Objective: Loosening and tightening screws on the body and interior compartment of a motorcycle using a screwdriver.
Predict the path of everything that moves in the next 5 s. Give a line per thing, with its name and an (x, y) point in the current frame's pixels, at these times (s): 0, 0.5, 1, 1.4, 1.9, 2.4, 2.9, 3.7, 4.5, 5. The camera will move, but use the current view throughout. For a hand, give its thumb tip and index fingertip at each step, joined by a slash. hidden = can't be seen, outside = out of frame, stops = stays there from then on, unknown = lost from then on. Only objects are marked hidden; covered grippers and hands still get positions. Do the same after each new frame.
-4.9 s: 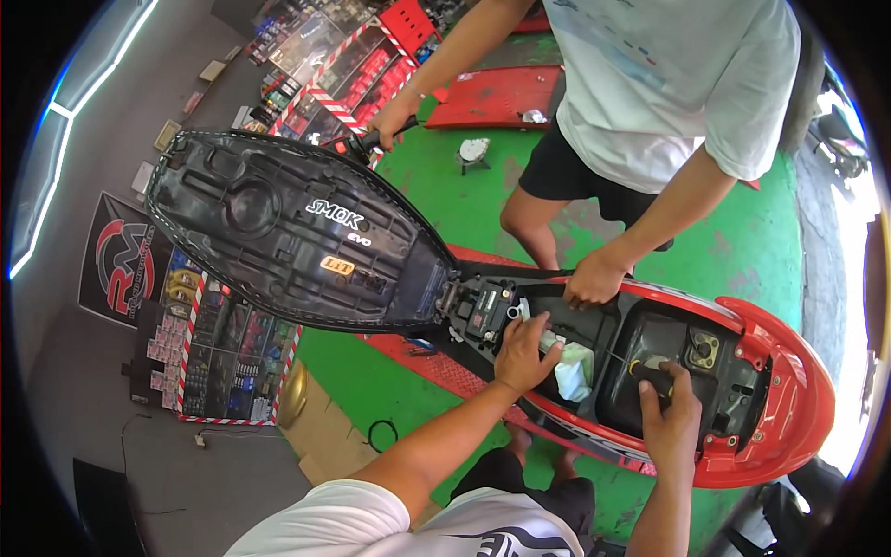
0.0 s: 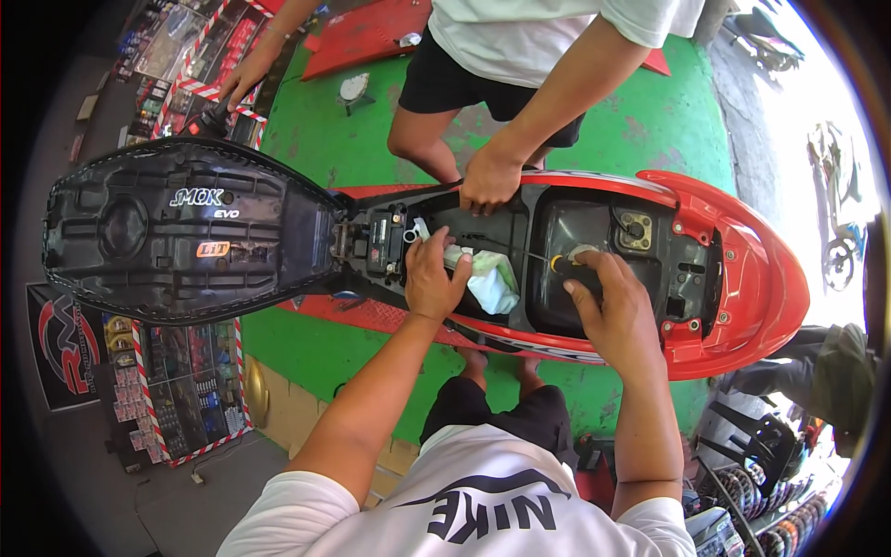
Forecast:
long screwdriver with black and yellow handle: (546, 259) (566, 269) (522, 286) (487, 248) (473, 261) (462, 220) (462, 213) (462, 215) (459, 226) (460, 225)
right hand: (578, 292)/(583, 262) (637, 300)/(643, 274) (592, 315)/(593, 292) (550, 325)/(557, 309) (487, 350)/(503, 333) (495, 200)/(490, 192) (499, 235)/(494, 223) (506, 233)/(509, 221) (506, 236)/(509, 230) (499, 234)/(505, 228)

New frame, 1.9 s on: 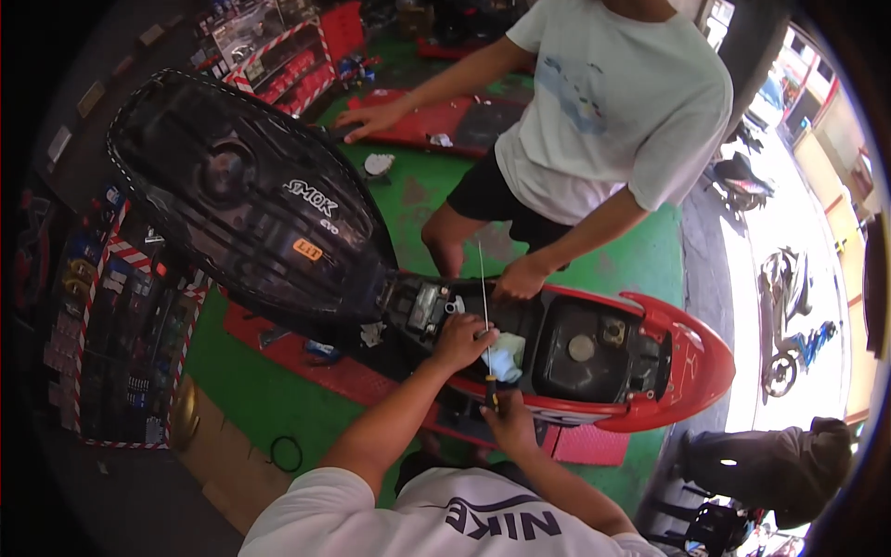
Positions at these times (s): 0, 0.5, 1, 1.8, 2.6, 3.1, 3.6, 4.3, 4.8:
long screwdriver with black and yellow handle: (487, 341) (488, 308) (488, 302) (489, 304) (483, 312) (484, 312) (485, 312) (484, 312) (459, 303)
left hand: (493, 337)/(490, 331) (484, 332)/(483, 330) (483, 333)/(481, 334) (484, 334)/(482, 334) (480, 336)/(479, 334) (480, 337)/(479, 335) (479, 337)/(479, 334) (480, 336)/(479, 333) (461, 336)/(465, 333)
right hand: (485, 414)/(500, 402) (527, 297)/(524, 290) (510, 326)/(506, 317) (505, 329)/(508, 320) (504, 331)/(506, 327) (498, 329)/(502, 325) (500, 332)/(509, 329) (505, 332)/(516, 328) (561, 339)/(560, 333)

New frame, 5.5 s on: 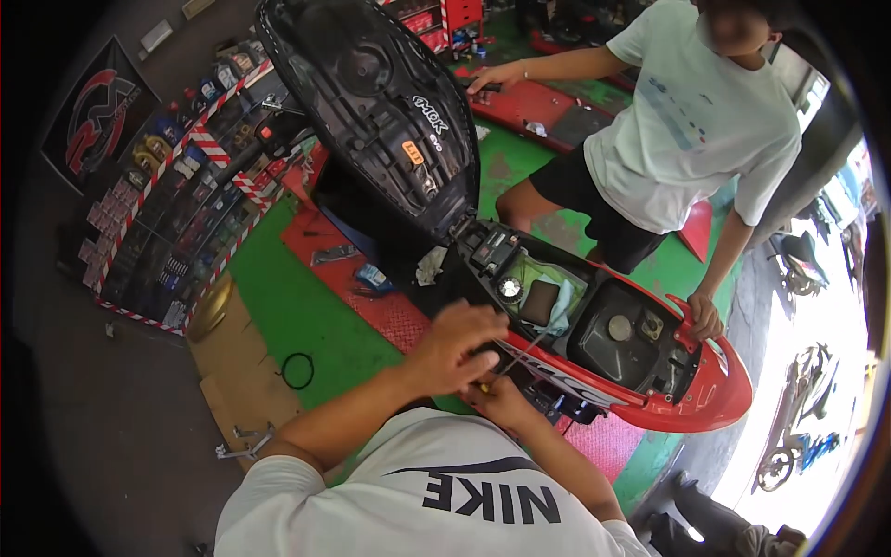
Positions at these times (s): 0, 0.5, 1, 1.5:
long screwdriver with black and yellow handle: (507, 368) (527, 447) (527, 498) (526, 537)
black hinged motorcycle seat: (376, 111) (384, 100) (491, 64) (619, 279)
left hand: (487, 352)/(502, 331) (326, 80)/(331, 78) (474, 129)/(440, 68) (604, 326)/(650, 302)
right hand: (469, 391)/(468, 384) (518, 461)/(515, 459) (475, 521)/(473, 520) (479, 542)/(494, 540)

